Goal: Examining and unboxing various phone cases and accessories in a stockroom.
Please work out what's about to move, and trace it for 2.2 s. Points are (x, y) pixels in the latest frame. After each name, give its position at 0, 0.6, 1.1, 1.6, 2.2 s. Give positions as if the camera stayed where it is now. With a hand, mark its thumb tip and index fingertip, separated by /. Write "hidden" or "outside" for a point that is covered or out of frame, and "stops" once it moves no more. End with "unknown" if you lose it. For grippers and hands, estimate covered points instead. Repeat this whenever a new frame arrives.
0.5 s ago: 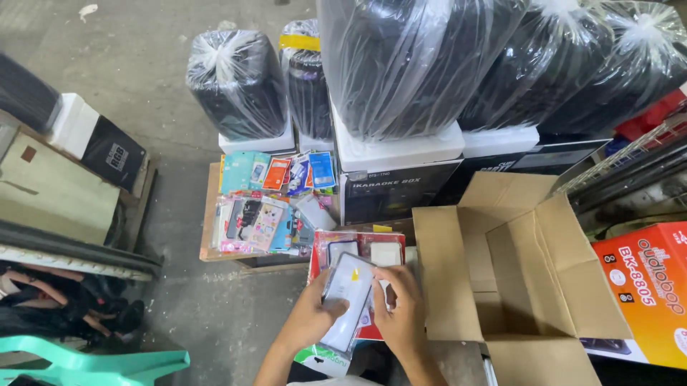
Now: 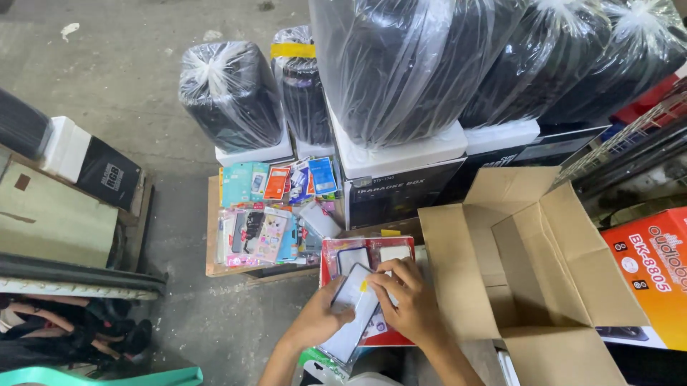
phone case in clear plastic packet with green header: (350, 313) (361, 299) (368, 314) (358, 324) (378, 304)
left hand: (352, 313)/(345, 279) (371, 277)/(363, 259) (374, 288)/(367, 265) (376, 297)/(367, 288) (378, 303)/(374, 277)
right hand: (374, 285)/(371, 279) (391, 271)/(383, 267) (398, 290)/(389, 277) (383, 292)/(379, 287) (410, 259)/(407, 259)

